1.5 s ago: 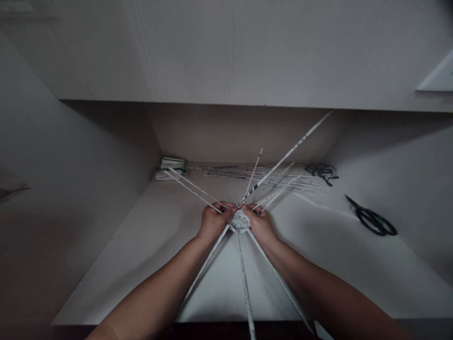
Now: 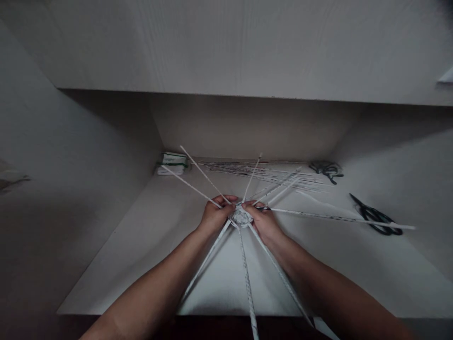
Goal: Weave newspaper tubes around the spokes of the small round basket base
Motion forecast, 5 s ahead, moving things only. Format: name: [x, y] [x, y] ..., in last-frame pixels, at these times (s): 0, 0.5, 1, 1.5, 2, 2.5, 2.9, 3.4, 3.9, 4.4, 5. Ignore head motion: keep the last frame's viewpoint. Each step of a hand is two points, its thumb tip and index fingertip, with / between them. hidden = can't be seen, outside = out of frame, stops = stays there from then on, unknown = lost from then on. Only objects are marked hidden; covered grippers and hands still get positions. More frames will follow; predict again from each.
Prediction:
left hand: [237, 206]/[237, 199] [239, 207]/[238, 199] [240, 207]/[241, 201] [238, 207]/[239, 205] [237, 203]/[236, 205] [238, 204]/[234, 205] [235, 222]/[242, 204] [234, 220]/[238, 210] [238, 220]/[237, 215] [240, 207]/[238, 204] [239, 204]/[235, 205]
right hand: [243, 204]/[246, 205] [240, 206]/[243, 206] [241, 207]/[245, 206] [240, 207]/[244, 201] [239, 207]/[241, 205] [241, 205]/[239, 206] [242, 204]/[241, 206] [242, 205]/[241, 206] [240, 208]/[239, 206] [238, 209]/[237, 209] [238, 209]/[238, 210]

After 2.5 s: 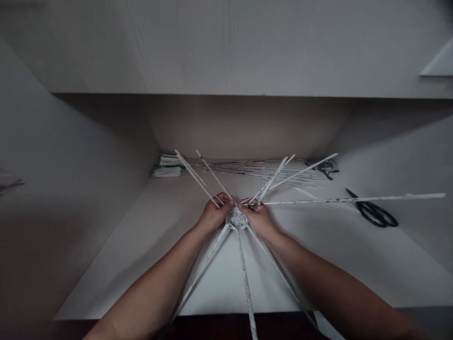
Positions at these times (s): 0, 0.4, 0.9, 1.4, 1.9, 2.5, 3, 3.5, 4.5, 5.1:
left hand: [235, 202]/[232, 204] [233, 220]/[240, 202] [232, 218]/[236, 209] [236, 218]/[236, 213] [237, 205]/[236, 203] [237, 202]/[233, 204] [238, 205]/[234, 206] [242, 211]/[235, 208] [235, 206]/[233, 202] [239, 206]/[234, 205]

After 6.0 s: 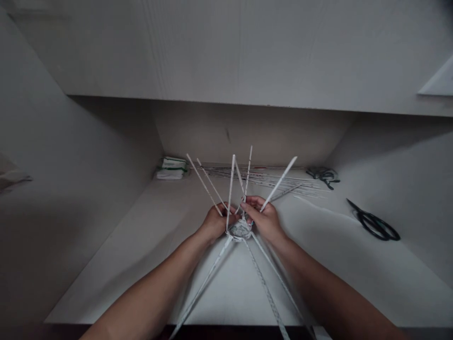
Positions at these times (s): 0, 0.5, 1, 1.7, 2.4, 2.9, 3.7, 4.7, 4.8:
small woven newspaper basket with spokes: [240, 230] [238, 229] [234, 220] [235, 223] [236, 223] [249, 211] [243, 226] [236, 226] [236, 228]
left hand: [244, 217]/[236, 215] [240, 213]/[236, 212] [235, 207]/[232, 205] [236, 208]/[234, 205] [237, 210]/[234, 209] [233, 211]/[234, 198] [237, 209]/[236, 210] [238, 215]/[231, 211] [238, 216]/[232, 212]
right hand: [244, 203]/[245, 200] [246, 205]/[249, 204] [246, 205]/[247, 204] [239, 209]/[240, 208] [238, 209]/[240, 209] [246, 203]/[245, 205] [238, 216]/[239, 215] [238, 211]/[244, 216] [238, 212]/[243, 216]

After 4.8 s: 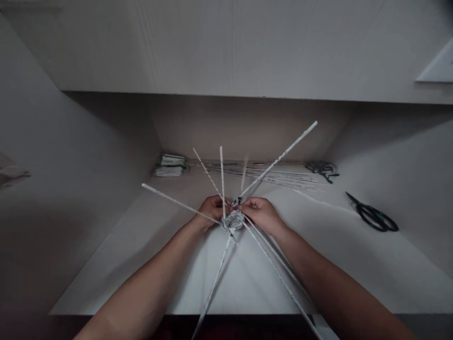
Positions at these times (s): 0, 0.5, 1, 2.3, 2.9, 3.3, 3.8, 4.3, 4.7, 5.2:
small woven newspaper basket with spokes: [235, 221] [234, 220] [225, 202] [240, 216] [238, 220] stops
left hand: [237, 210]/[231, 206] [238, 212]/[234, 209] [226, 193]/[220, 194] [237, 206]/[236, 203] [238, 204]/[236, 201] [236, 203]/[235, 203] [233, 199]/[232, 202] [239, 209]/[232, 201] [233, 211]/[232, 197] [232, 211]/[235, 199]
right hand: [237, 206]/[242, 210] [237, 206]/[240, 207] [233, 217]/[229, 216] [239, 202]/[242, 205] [239, 204]/[237, 203] [238, 203]/[238, 204] [238, 204]/[237, 205] [241, 204]/[239, 204] [239, 207]/[240, 207] [237, 205]/[238, 205]

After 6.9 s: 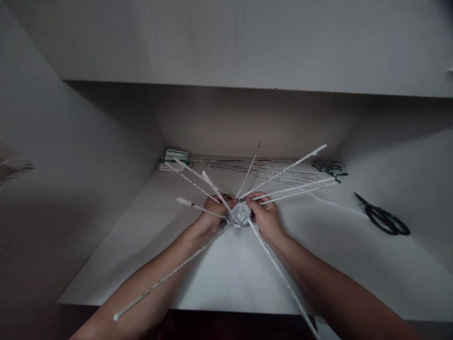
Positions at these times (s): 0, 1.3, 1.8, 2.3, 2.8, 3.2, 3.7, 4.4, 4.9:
right hand: [247, 198]/[249, 198] [241, 201]/[246, 197] [244, 200]/[247, 203] [240, 203]/[242, 204] [242, 202]/[247, 207] [245, 199]/[248, 206] [243, 203]/[245, 204] stops

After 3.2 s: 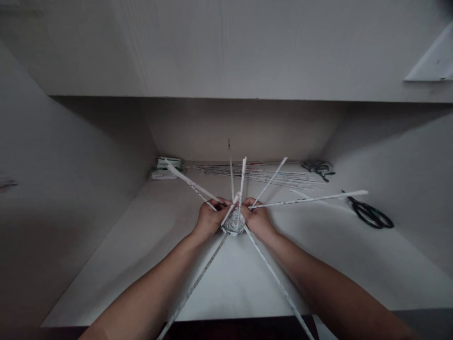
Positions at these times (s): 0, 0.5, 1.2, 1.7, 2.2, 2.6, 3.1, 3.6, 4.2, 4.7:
small woven newspaper basket with spokes: [234, 223] [234, 223] [232, 222] [232, 225] [234, 222] [240, 216] [234, 229] [233, 224] [230, 212] [232, 222]
left hand: [236, 207]/[233, 207] [233, 208]/[236, 206] [231, 204]/[227, 209] [236, 209]/[229, 211] [233, 203]/[233, 208] [226, 210]/[229, 198] [234, 216]/[235, 210] [235, 211]/[231, 209] [231, 203]/[228, 204] [234, 211]/[230, 201]
right hand: [238, 203]/[242, 210] [236, 208]/[238, 209] [237, 209]/[240, 208] [234, 209]/[237, 206] [236, 208]/[238, 203] [240, 205]/[242, 198] [233, 215]/[234, 207] [234, 210]/[239, 207] [240, 198]/[242, 199] [237, 206]/[236, 207]

